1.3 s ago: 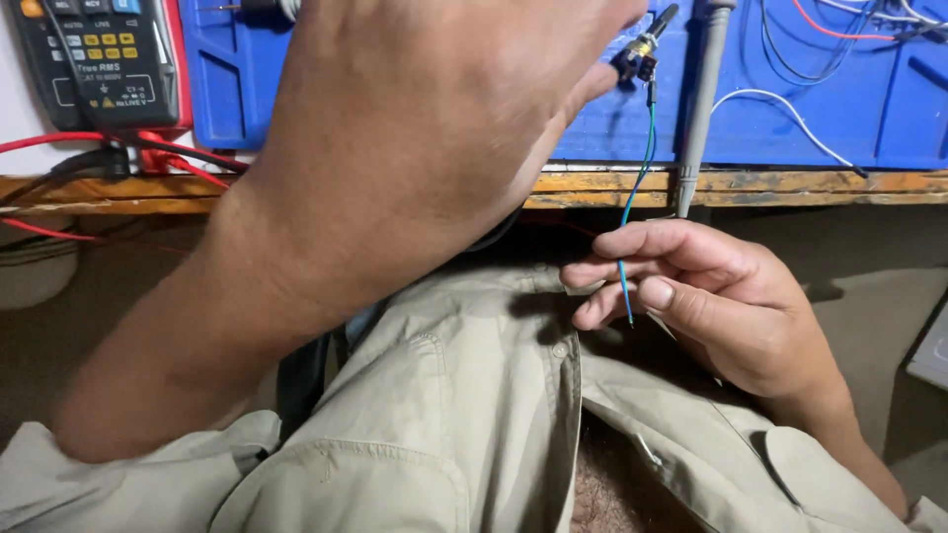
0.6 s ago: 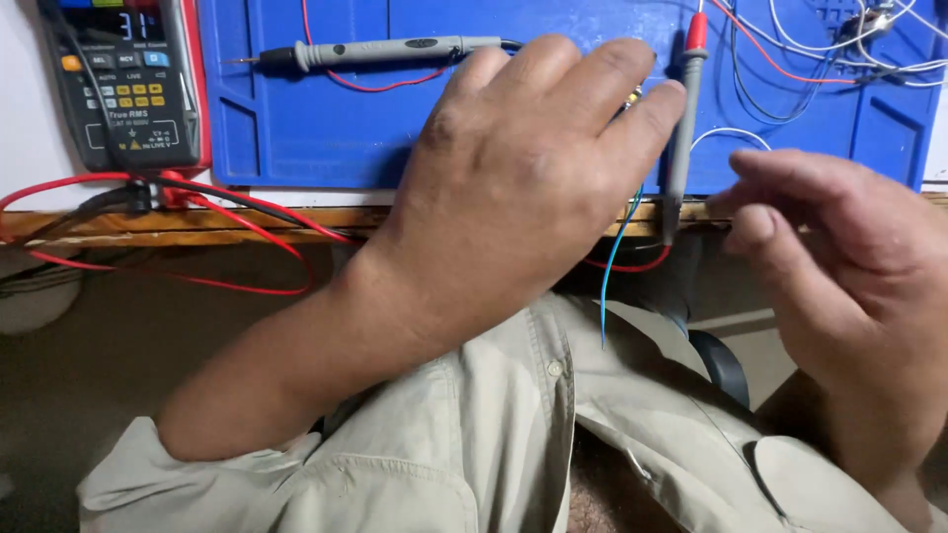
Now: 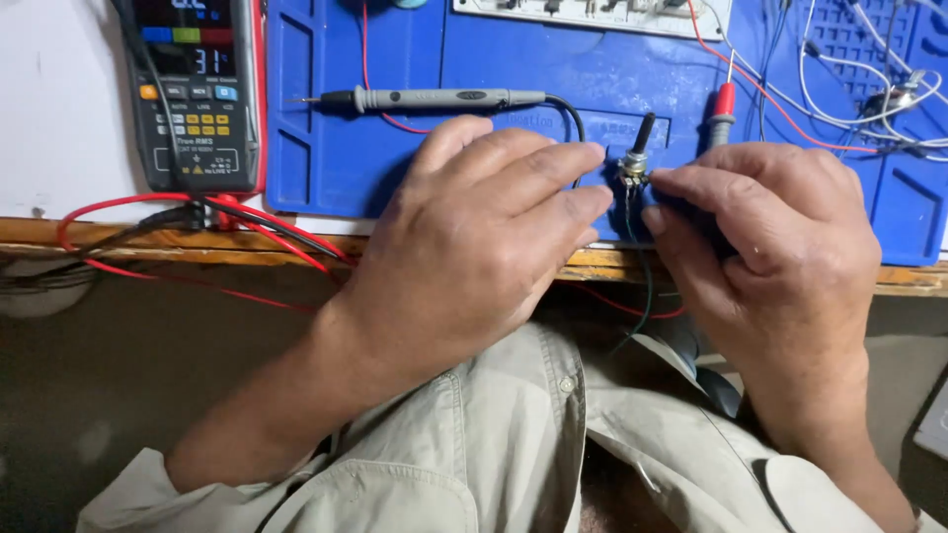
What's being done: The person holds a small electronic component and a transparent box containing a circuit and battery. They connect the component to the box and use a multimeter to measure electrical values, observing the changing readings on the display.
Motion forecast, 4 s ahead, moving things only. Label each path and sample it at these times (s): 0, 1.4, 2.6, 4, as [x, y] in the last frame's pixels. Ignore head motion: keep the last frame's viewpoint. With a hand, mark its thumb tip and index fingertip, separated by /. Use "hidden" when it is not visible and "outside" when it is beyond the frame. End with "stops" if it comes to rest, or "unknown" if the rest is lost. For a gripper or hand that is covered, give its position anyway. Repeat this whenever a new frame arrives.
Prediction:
grey multimeter probe with black lead: [432, 99] [450, 100] [480, 168] [568, 327]
grey and red multimeter probe with red lead: [720, 126] [720, 126] [877, 204] [792, 267]
small white plastic knob: hidden [493, 217] [486, 80] [485, 82]
left hand: [592, 212]/[597, 192] [360, 75]/[372, 99] [489, 103]/[475, 43] [643, 270]/[625, 223]
right hand: [656, 198]/[665, 176] [750, 184]/[707, 174] [914, 232]/[853, 144] [702, 227]/[700, 205]

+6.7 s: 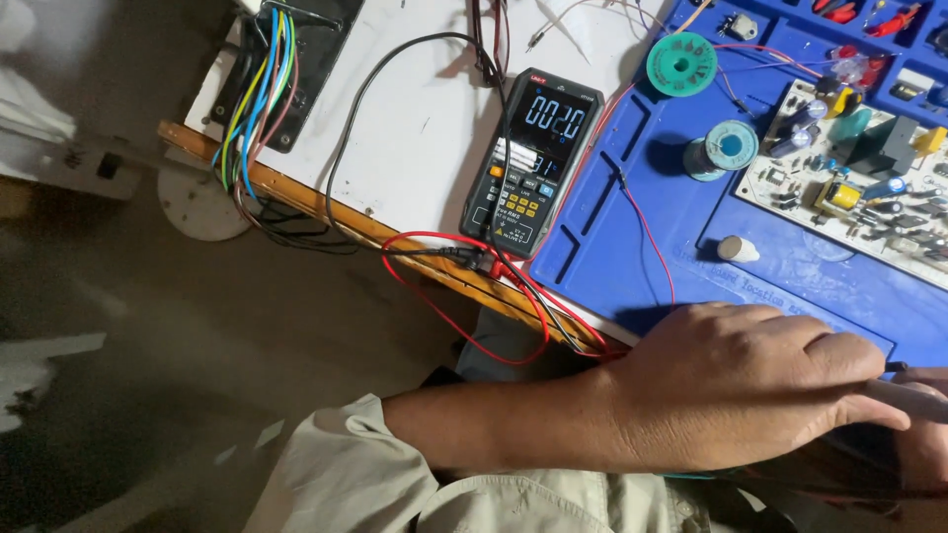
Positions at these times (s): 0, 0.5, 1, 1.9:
grey multimeter probe with black lead: [901, 397] [906, 404] [919, 403] [915, 454]
left hand: [898, 420]/[820, 376] [896, 419]/[820, 379] [895, 429]/[839, 377] outside

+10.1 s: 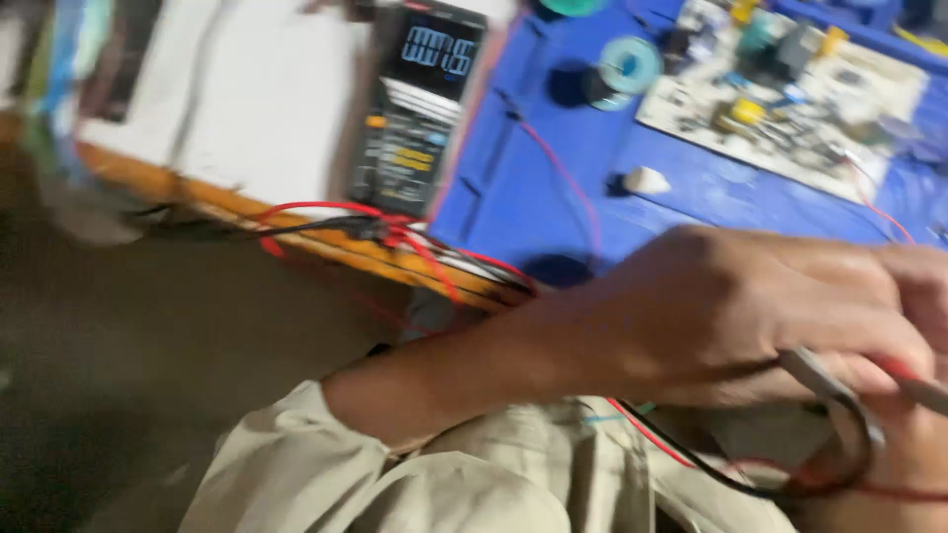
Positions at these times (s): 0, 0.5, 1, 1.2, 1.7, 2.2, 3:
potentiometer with green wire: hidden hidden [876, 321] [859, 317] [857, 316] [864, 317] hidden
grey multimeter probe with black lead: [807, 370] [805, 362] [764, 344] [751, 328] [754, 330] [755, 329] hidden
grey and red multimeter probe with red lead: [918, 388] outside [947, 323] [937, 324] [916, 334] [919, 326] [924, 315]
left hand: [881, 371]/[896, 383] [935, 403]/outside [911, 408]/[810, 341] [897, 389]/[797, 332] [902, 386]/[782, 330] [910, 386]/[787, 330] [947, 416]/[808, 314]
right hand: [819, 314]/[837, 285] [807, 342]/[822, 312] [839, 315]/[818, 304] [838, 311]/[819, 305] [850, 331]/[831, 294] [845, 319]/[837, 298] [781, 319]/[821, 302]

